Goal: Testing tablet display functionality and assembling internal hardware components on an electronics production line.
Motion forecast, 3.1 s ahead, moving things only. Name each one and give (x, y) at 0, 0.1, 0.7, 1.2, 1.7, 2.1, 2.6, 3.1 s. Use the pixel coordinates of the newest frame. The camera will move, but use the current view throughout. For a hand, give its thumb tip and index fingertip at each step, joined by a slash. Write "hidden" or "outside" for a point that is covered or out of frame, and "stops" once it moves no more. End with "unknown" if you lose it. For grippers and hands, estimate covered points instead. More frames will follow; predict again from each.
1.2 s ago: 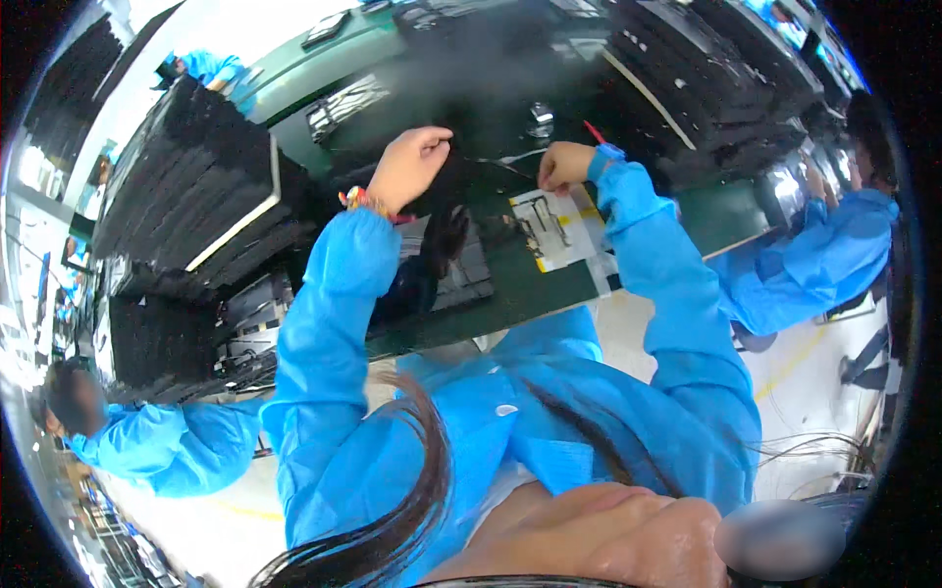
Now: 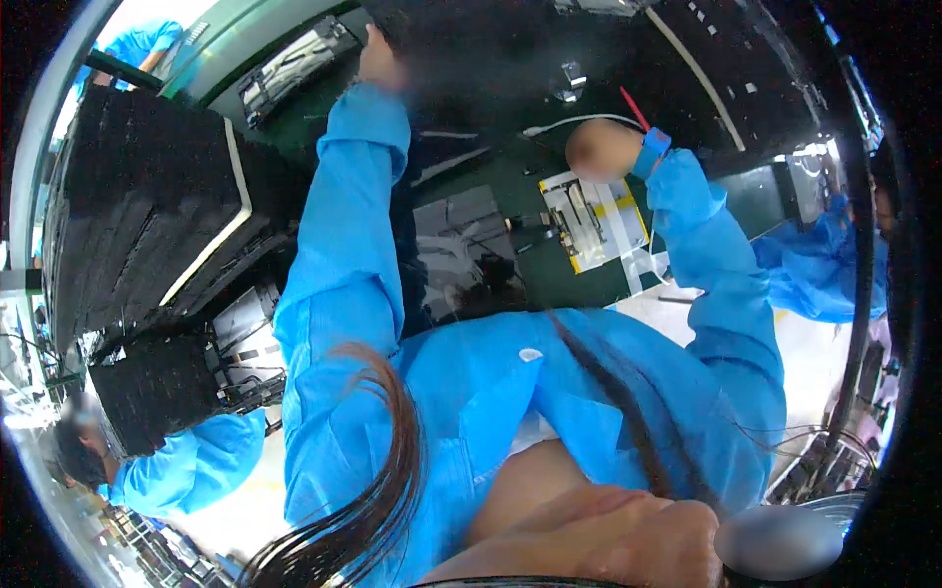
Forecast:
stack of black foam trays: (464, 37) (457, 41) (452, 63) (440, 78) (435, 81) (393, 32) (322, 56) (440, 6)
left hand: (408, 57)/(369, 24) (402, 55)/(365, 33) (384, 59)/(387, 36) (345, 40)/(362, 38) (336, 48)/(348, 42) (333, 40)/(332, 24) (294, 53)/(300, 39) (348, 70)/(337, 35)
right hand: (582, 171)/(578, 171) (581, 170)/(577, 169) (588, 172)/(585, 173) (590, 170)/(588, 171) (593, 168)/(589, 169) (501, 1)/(492, 1) outside outside

